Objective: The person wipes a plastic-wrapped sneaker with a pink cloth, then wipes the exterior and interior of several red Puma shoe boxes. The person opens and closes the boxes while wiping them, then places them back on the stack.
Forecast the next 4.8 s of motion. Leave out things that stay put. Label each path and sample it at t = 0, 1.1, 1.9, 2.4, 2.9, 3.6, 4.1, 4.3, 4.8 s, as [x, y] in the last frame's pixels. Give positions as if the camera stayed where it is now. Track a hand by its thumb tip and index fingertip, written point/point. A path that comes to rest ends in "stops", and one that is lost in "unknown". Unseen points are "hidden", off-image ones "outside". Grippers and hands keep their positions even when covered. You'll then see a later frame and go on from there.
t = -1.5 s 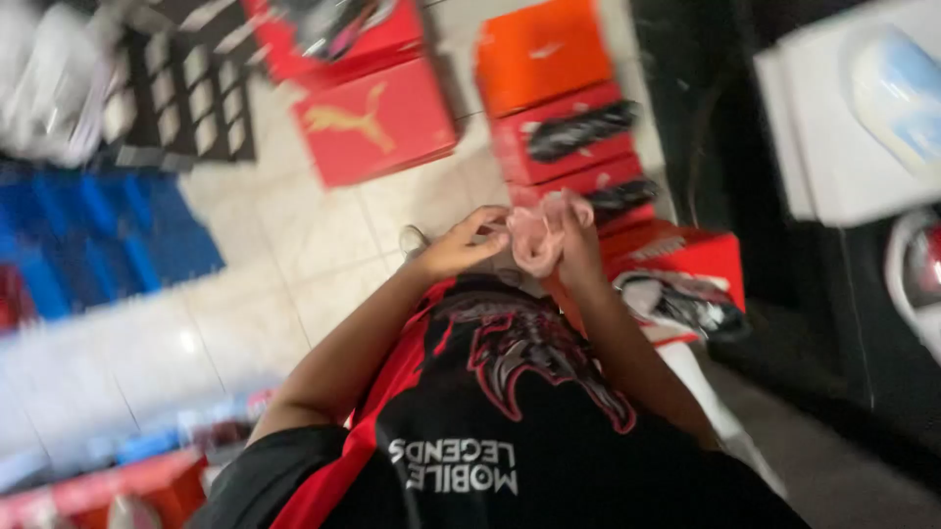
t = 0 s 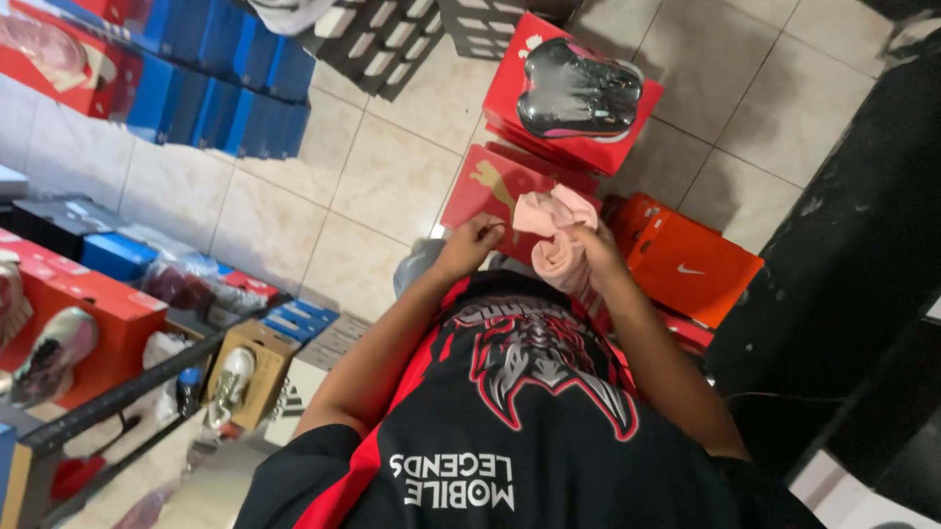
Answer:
pink cloth: [556, 232] [627, 168] [664, 205] [556, 323] [759, 329] [638, 293] [713, 270] [869, 405] [819, 434]
plastic-wrapped pair of black sneakers with orange-pink stripe: [581, 91] [576, 106] [609, 89] [578, 232] [615, 247] [667, 174] [647, 168] [644, 184] [642, 188]
left hand: [501, 231]/[502, 226] [527, 59]/[524, 64] [518, 79]/[510, 55] [455, 206]/[464, 147] [543, 180]/[583, 149] [568, 170]/[586, 124] [575, 158]/[592, 107] [560, 168]/[599, 129] [572, 180]/[603, 134]
right hand: [561, 230]/[569, 216] [638, 179]/[644, 172] [662, 224]/[644, 217] [572, 321]/[557, 312] [667, 341]/[666, 358] [539, 286]/[572, 250] [684, 299]/[725, 291] [873, 438]/outside outside

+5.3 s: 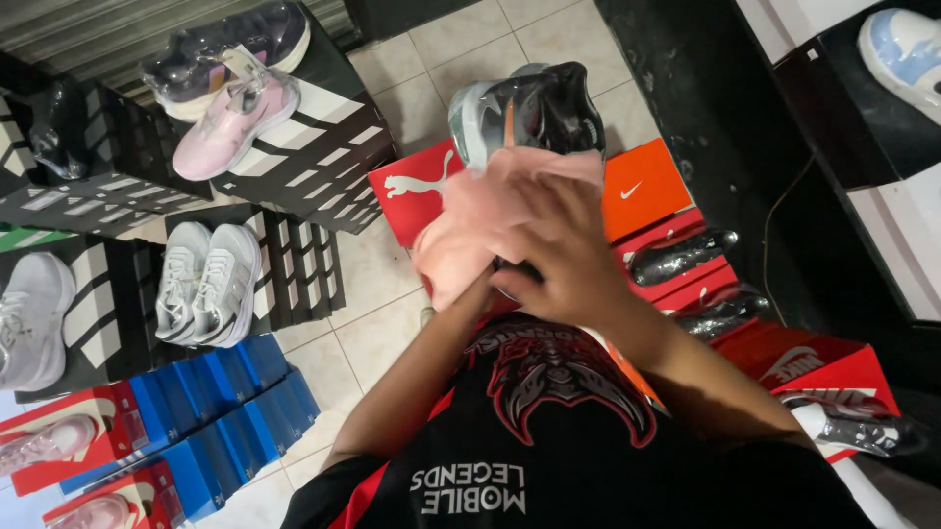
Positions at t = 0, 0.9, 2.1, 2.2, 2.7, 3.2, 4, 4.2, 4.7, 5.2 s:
pink cloth: [485, 213] [498, 247] [490, 210] [498, 191] [467, 173] [465, 244] [510, 237] [563, 206] [474, 229] [503, 231]
plastic-wrapped pair of black sneakers with orange-pink stripe: [526, 132] [493, 144] [495, 121] [495, 116] [521, 244] [504, 140] [490, 140] [487, 160] [494, 135] [488, 130]
left hand: [486, 191]/[477, 154] [459, 215]/[439, 191] [478, 233]/[444, 186] [487, 238]/[449, 187] [466, 231]/[442, 186] [458, 229]/[440, 187] [437, 225]/[425, 187] [436, 214]/[426, 181] [421, 184]/[489, 158] [436, 223]/[428, 174]
right hand: [477, 278]/[496, 233] [461, 278]/[458, 245] [486, 266]/[451, 223] [499, 225]/[468, 179] [453, 115]/[420, 90] [483, 289]/[434, 237] [519, 271]/[487, 248] [556, 220]/[547, 200] [461, 301]/[435, 248] [504, 284]/[501, 255]

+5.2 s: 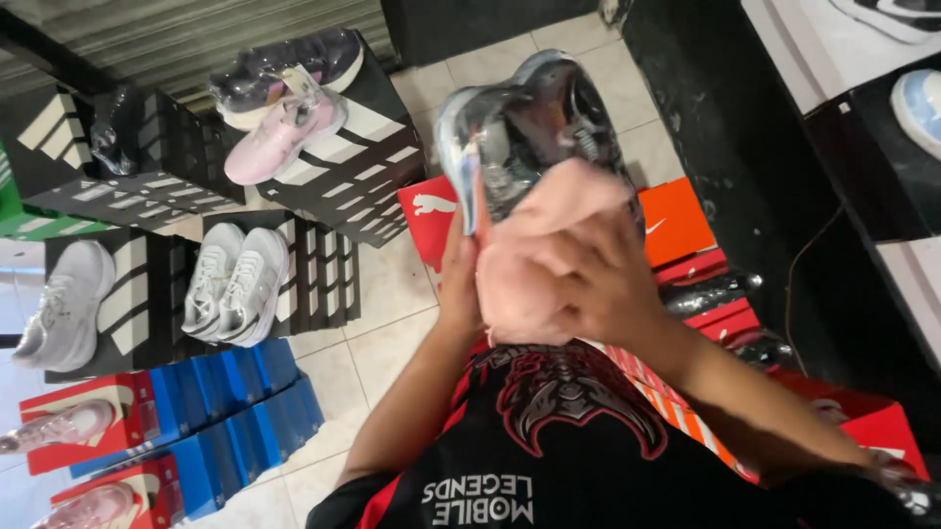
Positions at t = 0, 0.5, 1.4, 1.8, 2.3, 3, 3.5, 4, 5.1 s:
pink cloth: [537, 250] [600, 262] [499, 183] [485, 188] [505, 169] [555, 193] [560, 201] [557, 230] [571, 234]
plastic-wrapped pair of black sneakers with orange-pink stripe: [529, 154] [506, 191] [506, 297] [482, 312] [488, 304] [493, 153] [475, 147] [471, 156] [508, 211]
left hand: [473, 238]/[468, 192] [437, 250]/[444, 199] [475, 276]/[480, 250] [471, 288]/[461, 249] [479, 274]/[475, 240] [472, 241]/[444, 183] [441, 221]/[411, 172] [421, 225]/[406, 178] [465, 230]/[482, 185]
right hand: [534, 302]/[533, 273] [572, 281]/[615, 175] [523, 191]/[517, 133] [493, 212]/[481, 156] [503, 214]/[509, 174] [554, 205]/[619, 120] [550, 206]/[570, 165] [539, 244]/[594, 127] [554, 264]/[570, 241]

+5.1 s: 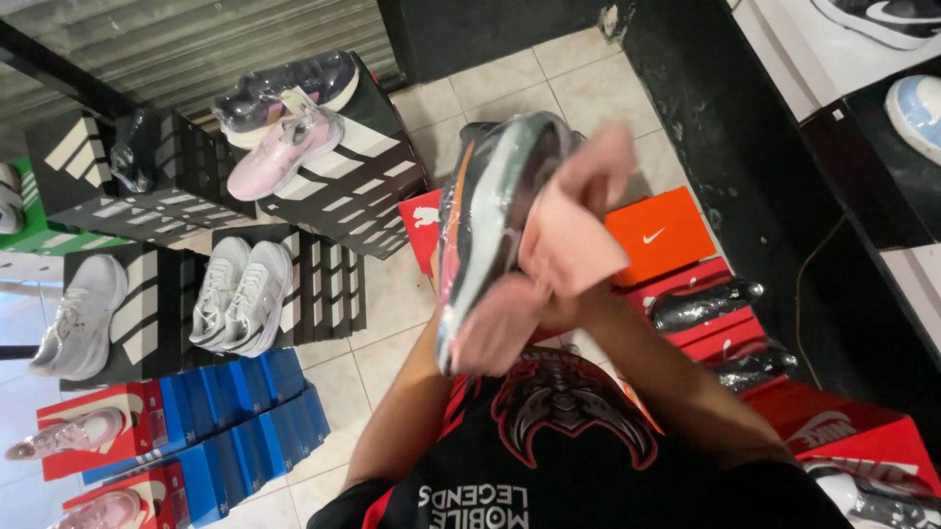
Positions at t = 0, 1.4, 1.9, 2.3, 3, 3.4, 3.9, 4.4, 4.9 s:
pink cloth: [556, 242] [473, 197] [464, 280] [502, 275] [470, 204] [462, 259] [487, 276] [659, 313] [646, 313]
plastic-wrapped pair of black sneakers with orange-pink stripe: [493, 220] [476, 237] [468, 189] [455, 209] [481, 222] [468, 220] [459, 219] [590, 267] [607, 266]
left hand: [449, 240]/[466, 195] [399, 280]/[408, 239] [407, 286]/[415, 244] [409, 286]/[417, 244] [419, 281]/[428, 238] [444, 257]/[453, 206] [461, 243]/[474, 185] [525, 253]/[505, 204] [585, 224]/[578, 235]
right hand: [541, 272]/[554, 250] [468, 237]/[487, 154] [482, 347]/[446, 306] [523, 320]/[493, 286] [467, 253]/[442, 201] [478, 304]/[447, 271] [487, 331]/[473, 295] [595, 298]/[603, 281] [610, 348]/[617, 348]

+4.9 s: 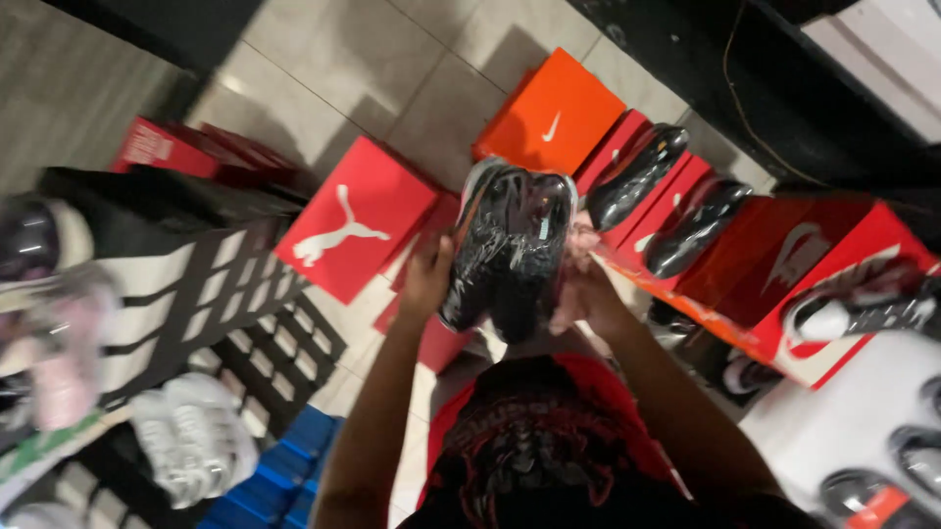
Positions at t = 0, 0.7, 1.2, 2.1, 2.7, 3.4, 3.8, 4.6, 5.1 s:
pink cloth: [576, 264] [594, 178] [570, 212] [406, 296] [442, 224] [437, 160] [425, 180] [422, 179] [417, 207]
plastic-wrapped pair of black sneakers with orange-pink stripe: [509, 247] [564, 121] stops
left hand: [454, 232]/[459, 233] [526, 101]/[523, 100] [496, 116]/[486, 98] [383, 324]/[367, 322] [384, 319]/[377, 317] [311, 274]/[306, 280] [313, 253]/[319, 258] [318, 253]/[315, 262] [368, 316]/[354, 317]
right hand: [557, 323]/[564, 320] [595, 167]/[598, 172] [576, 222]/[562, 235] [411, 324]/[392, 308] [434, 243]/[437, 231] [428, 155]/[430, 162] [407, 175]/[414, 173] [404, 167]/[412, 172] [416, 223]/[408, 199]

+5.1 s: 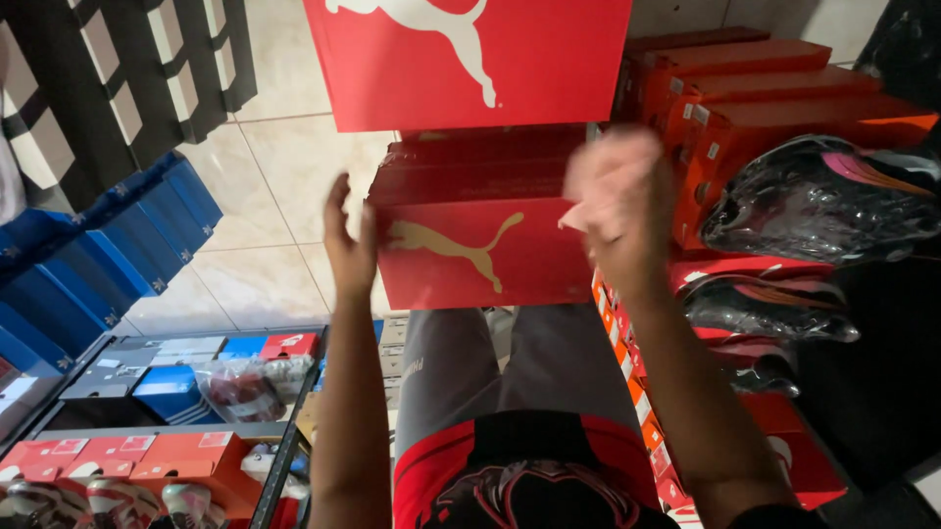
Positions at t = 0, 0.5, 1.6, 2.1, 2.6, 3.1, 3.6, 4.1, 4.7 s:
pink cloth: [609, 179] [448, 253] [489, 159] [411, 162] [415, 174] [450, 184] [549, 192] [489, 224] [573, 211]
left hand: [371, 203]/[344, 175] [370, 232]/[373, 204] [400, 225]/[371, 203] [399, 225]/[376, 206] [399, 233]/[385, 216] [390, 229]/[382, 212] [369, 222]/[375, 198] [369, 223]/[375, 201] [363, 223]/[376, 206]
right hand: [581, 198]/[610, 151] [399, 268]/[386, 241] [477, 185]/[479, 170] [427, 189]/[417, 169] [406, 188]/[398, 173] [426, 205]/[420, 203] [474, 230]/[503, 197] [462, 252]/[470, 223] [533, 225]/[556, 204]

